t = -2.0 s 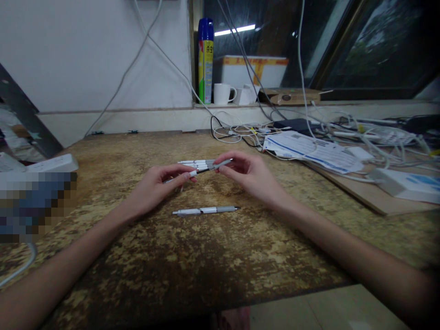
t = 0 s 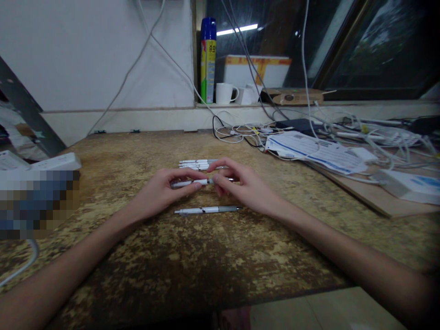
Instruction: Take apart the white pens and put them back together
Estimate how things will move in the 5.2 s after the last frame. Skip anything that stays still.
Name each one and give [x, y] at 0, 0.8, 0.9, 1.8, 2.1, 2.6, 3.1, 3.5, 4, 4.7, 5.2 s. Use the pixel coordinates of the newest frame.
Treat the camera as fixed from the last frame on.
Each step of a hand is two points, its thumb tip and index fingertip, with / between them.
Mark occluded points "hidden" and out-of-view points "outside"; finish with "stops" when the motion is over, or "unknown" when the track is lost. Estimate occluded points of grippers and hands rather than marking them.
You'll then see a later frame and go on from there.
white pen with grey grip: [201, 182] [201, 179] [201, 180] [201, 182] [196, 172] [199, 167] [212, 166] [219, 165] [248, 164] stops
left hand: [204, 186]/[210, 181] [202, 183]/[206, 179] [202, 185]/[206, 179] [200, 186]/[202, 183] [201, 177]/[194, 172] [198, 170]/[203, 181] [202, 175]/[206, 186] [203, 177]/[201, 188] [198, 176]/[198, 183] [196, 180]/[192, 186] [196, 183]/[194, 188]
right hand: [213, 179]/[206, 174] [212, 179]/[215, 184] [213, 178]/[218, 189] [212, 178]/[227, 194] [214, 170]/[222, 190] [213, 171]/[218, 186] [229, 150]/[220, 158] [244, 135]/[241, 150] [268, 126]/[271, 145] [270, 127]/[269, 143] [270, 125]/[267, 140]

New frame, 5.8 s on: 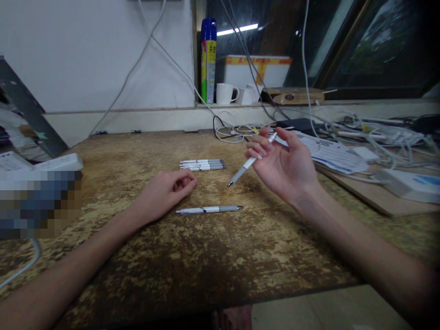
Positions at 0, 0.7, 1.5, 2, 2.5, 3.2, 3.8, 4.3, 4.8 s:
white pen with grey grip: [251, 160] [251, 160] [253, 163] [212, 172] [207, 186] [206, 201] [207, 205] stops
left hand: [198, 184]/[195, 189] [199, 185]/[195, 190] [200, 182]/[197, 188] [206, 184]/[203, 176] [207, 187]/[207, 187] [189, 206]/[190, 205] [185, 208]/[187, 207] [188, 214]/[189, 210] [189, 212]/[190, 210]
right hand: [271, 123]/[272, 136] [272, 121]/[274, 135] [271, 124]/[274, 138] [215, 179]/[221, 174] [211, 187]/[207, 186] [216, 201]/[218, 204] [215, 215]/[216, 207] stops

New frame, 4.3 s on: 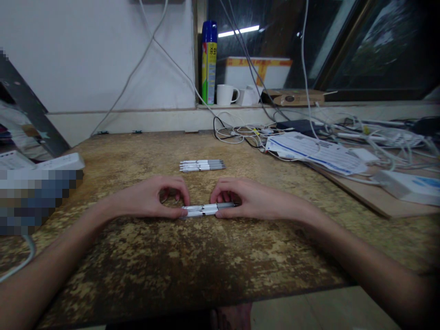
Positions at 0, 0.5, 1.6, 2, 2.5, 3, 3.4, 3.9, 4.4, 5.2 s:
white pen with grey grip: [202, 169] [202, 169] [202, 169] [202, 169] [202, 177] [203, 171] [201, 174] [198, 175] [199, 176] [202, 179]
grey pen grip section: [217, 168] [217, 168] [217, 168] [216, 168] [216, 176] [215, 172] [212, 173] [211, 174] [215, 175] [218, 177]
left hand: [187, 214]/[188, 210] [188, 212]/[189, 210] [175, 176]/[177, 169] [177, 179]/[180, 173] [180, 180]/[184, 176] [205, 174]/[202, 176] [202, 179]/[201, 177] [200, 175]/[203, 181] [201, 179]/[208, 176] [203, 180]/[206, 186]
right hand: [217, 216]/[214, 207] [216, 216]/[214, 207] [227, 175]/[222, 171] [226, 177]/[222, 171] [223, 177]/[223, 176] [219, 172]/[218, 176] [216, 171]/[220, 183] [211, 177]/[211, 178] [212, 181]/[210, 177] [211, 179]/[209, 182]

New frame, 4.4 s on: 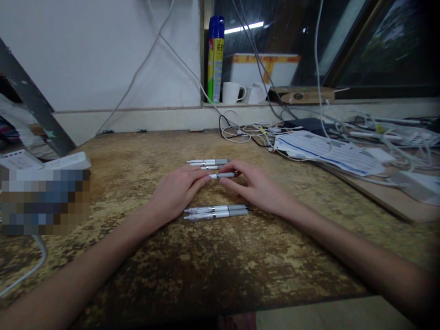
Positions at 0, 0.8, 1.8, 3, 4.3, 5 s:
white pen with grey grip: [210, 176] [213, 179] [214, 178] [199, 169] [189, 164] [192, 166]
grey pen grip section: [226, 175] [230, 177] [233, 172] [247, 156] [243, 169] [246, 161]
thin black ink refill: hidden hidden hidden [215, 167] [206, 163] [213, 163]
left hand: [211, 179]/[216, 176] [213, 180]/[215, 186] [211, 181]/[210, 192] [203, 172]/[212, 167] [192, 166]/[195, 161] [194, 170]/[197, 164]
right hand: [222, 181]/[220, 176] [221, 178]/[218, 181] [223, 176]/[222, 175] [237, 159]/[235, 158] [236, 155]/[236, 173] [232, 163]/[231, 165]

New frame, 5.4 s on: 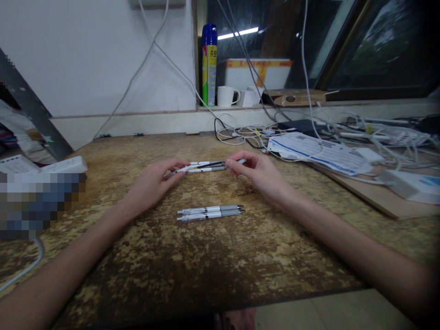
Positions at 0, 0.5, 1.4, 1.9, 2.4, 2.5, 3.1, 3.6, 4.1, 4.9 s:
white pen with grey grip: [184, 169] [184, 169] [188, 169] [197, 179] [196, 179] [195, 177] [194, 175] [201, 179] stops
grey pen grip section: [239, 163] [243, 171] [244, 174] [234, 173] [229, 178] [230, 177] [234, 165] [223, 173] [221, 178] [217, 181]
thin black ink refill: [208, 165] [223, 158] [216, 163] [206, 176] [205, 177] [204, 175] [203, 172] hidden hidden hidden
left hand: [188, 173]/[191, 168] [190, 173]/[192, 168] [192, 171]/[195, 170] [203, 183]/[205, 180] [202, 182]/[203, 181] [201, 180]/[202, 179] [200, 178]/[200, 177] [206, 183]/[208, 182] [208, 186]/[209, 185] [207, 184]/[209, 182]
right hand: [224, 162]/[226, 167] [234, 151]/[237, 171] [232, 154]/[239, 176] [220, 176]/[219, 178] [218, 174]/[219, 181] [226, 167]/[220, 176] [227, 165]/[222, 164] [216, 177]/[214, 176] [214, 179]/[213, 179] [217, 176]/[213, 174]

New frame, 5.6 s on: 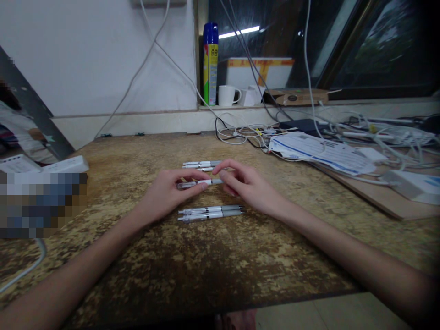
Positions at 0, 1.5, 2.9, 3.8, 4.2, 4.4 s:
white pen with grey grip: [205, 182] [203, 167] [209, 171] [251, 166] stops
grey pen grip section: [219, 182] [224, 168] hidden [239, 179] stops
left hand: [210, 185]/[212, 183] [198, 167]/[199, 165] [210, 176]/[211, 186] [203, 177]/[205, 185] [201, 181]/[201, 189] [200, 182]/[199, 189]
right hand: [218, 174]/[212, 176] [226, 163]/[236, 183] [221, 162]/[216, 165] [270, 132]/[274, 150] [273, 135]/[282, 145] [276, 132]/[281, 144]

